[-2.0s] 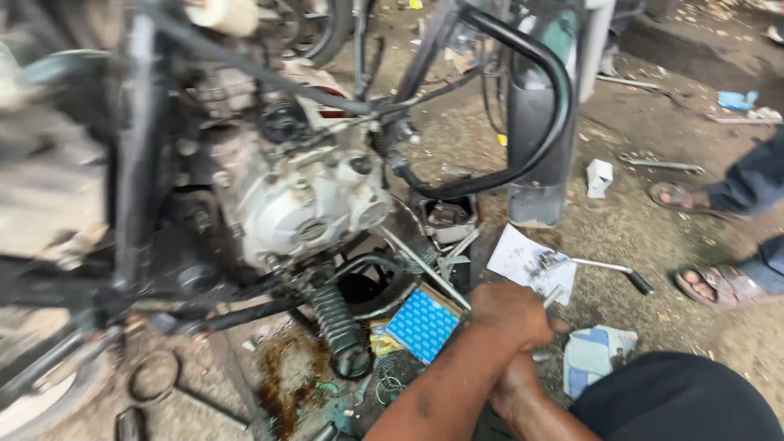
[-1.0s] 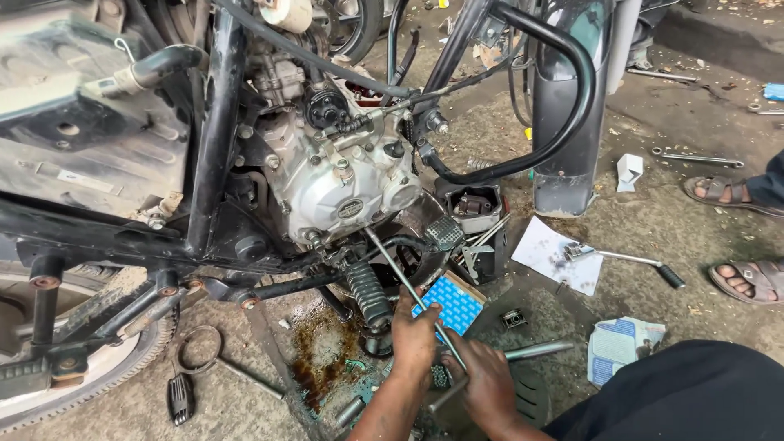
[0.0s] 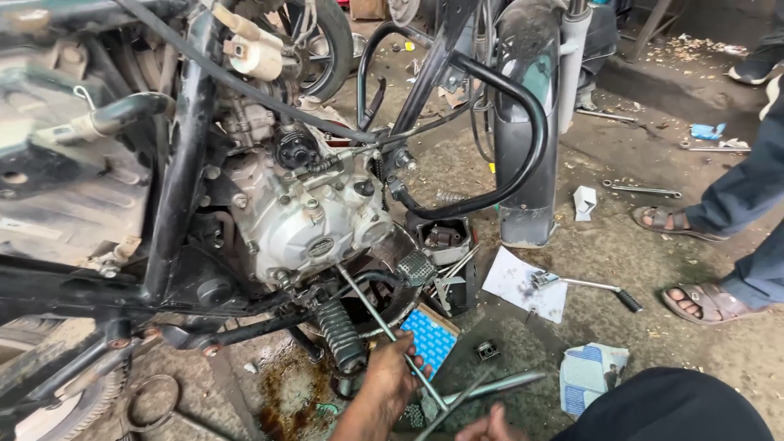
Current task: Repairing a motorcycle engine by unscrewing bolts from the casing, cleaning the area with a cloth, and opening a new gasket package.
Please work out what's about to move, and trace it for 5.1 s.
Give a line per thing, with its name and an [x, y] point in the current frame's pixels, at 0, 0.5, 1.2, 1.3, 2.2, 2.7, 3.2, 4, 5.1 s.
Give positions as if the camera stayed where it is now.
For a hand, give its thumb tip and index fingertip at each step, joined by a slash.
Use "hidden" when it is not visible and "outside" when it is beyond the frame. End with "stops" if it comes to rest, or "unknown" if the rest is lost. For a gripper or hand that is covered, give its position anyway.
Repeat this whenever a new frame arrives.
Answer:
metal T-handle socket wrench: [399, 343] [403, 344] [409, 351] [408, 352] [391, 357] [396, 350] [400, 351] [401, 346] [397, 354]
left hand: [411, 334]/[411, 336] [415, 344]/[399, 321] [415, 338]/[398, 314] [415, 337]/[397, 313] [405, 323]/[376, 308] [401, 320]/[372, 309] [394, 312]/[371, 296] [387, 303]/[374, 290] [476, 406]/[467, 397]

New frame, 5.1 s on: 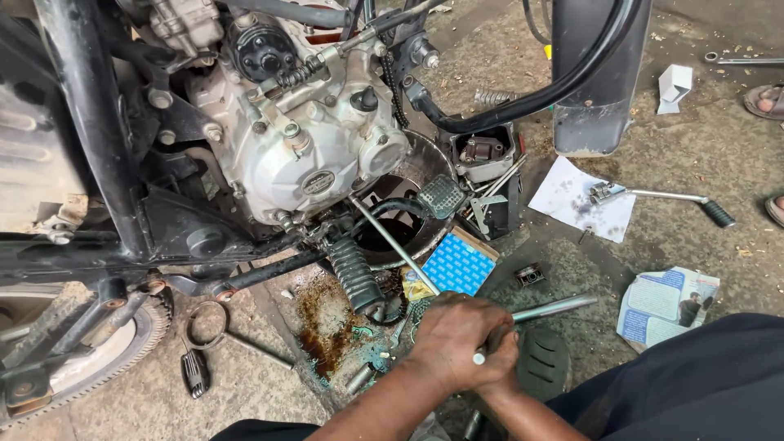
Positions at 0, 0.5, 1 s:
metal T-handle socket wrench: [424, 279] [428, 279] [450, 299]
left hand: [512, 343]/[502, 331] [515, 343]/[499, 339] [428, 333]/[414, 332]
right hand: [490, 324]/[468, 314] [488, 321]/[461, 314] [500, 385]/[496, 373]

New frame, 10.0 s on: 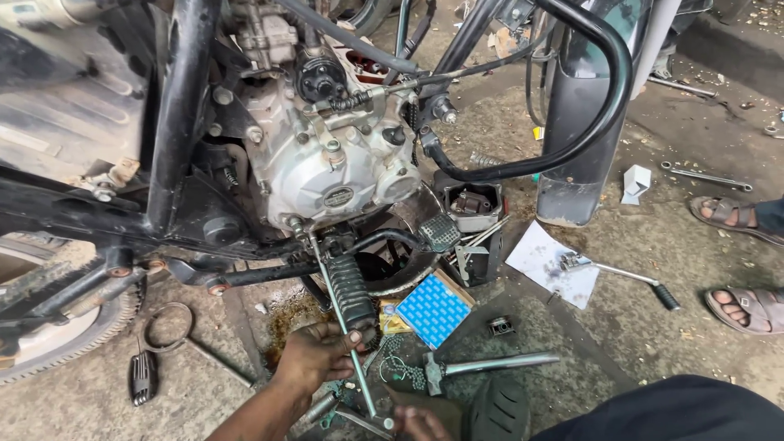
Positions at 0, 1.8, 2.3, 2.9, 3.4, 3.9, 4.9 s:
metal T-handle socket wrench: [345, 333] [347, 325] [330, 327] [328, 331] [332, 333] stops
right hand: [400, 419]/[413, 408] [370, 385]/[376, 390] [345, 382]/[360, 396] [338, 378]/[360, 392] [342, 375]/[364, 392] [341, 372]/[363, 392] [361, 430]/[358, 393]

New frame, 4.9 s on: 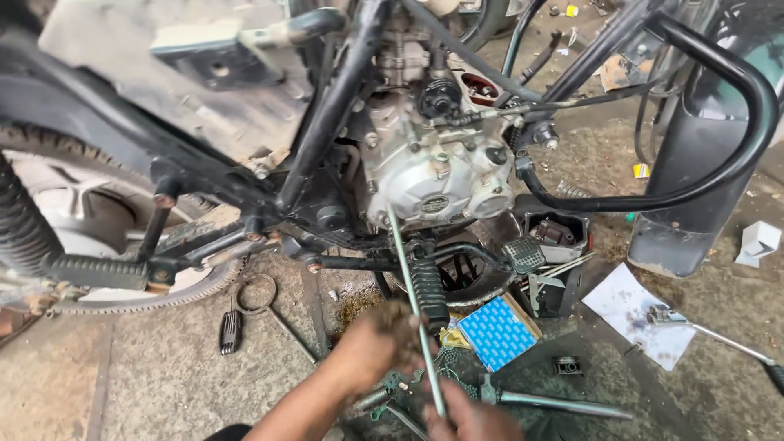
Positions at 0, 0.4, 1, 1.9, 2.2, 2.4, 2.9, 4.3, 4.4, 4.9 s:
metal T-handle socket wrench: [419, 321] [409, 312] [437, 305] [431, 291] [430, 297] [432, 296] [411, 301] [427, 292] stops
left hand: [416, 318]/[424, 324] [398, 297]/[413, 298] [433, 297]/[447, 308] [418, 274]/[439, 276] [433, 263]/[428, 263] [436, 261]/[425, 256] [418, 250]/[407, 247] [406, 210]/[407, 214] [416, 225]/[425, 247] [441, 270]/[430, 279]
right hand: [429, 417]/[427, 384] [425, 387]/[428, 347] [517, 406]/[546, 375] outside outside outside [498, 404]/[507, 375] [460, 398]/[470, 383] [477, 378]/[441, 389] [512, 366]/[480, 373]

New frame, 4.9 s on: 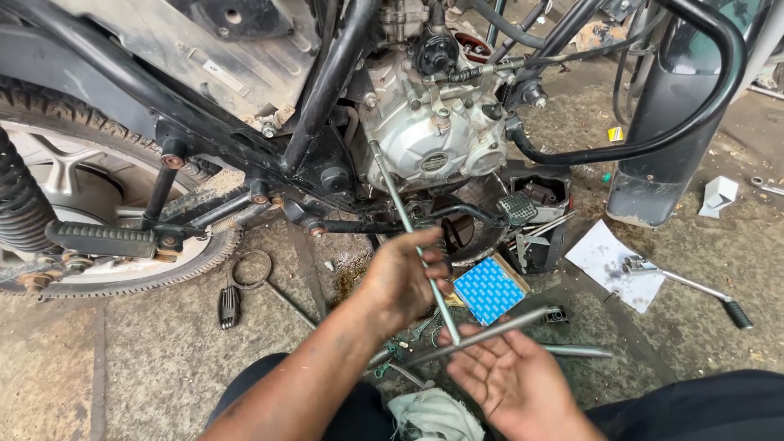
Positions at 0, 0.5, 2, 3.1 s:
metal T-handle socket wrench: [421, 252] [431, 255] [420, 265] [412, 266]
left hand: [441, 231]/[431, 240] [427, 209]/[417, 222] [397, 197]/[401, 202] [426, 314]/[414, 367]
right hand: [508, 321]/[478, 330] [476, 342]/[448, 343] [447, 364]/[438, 313] [403, 334]/[428, 264]

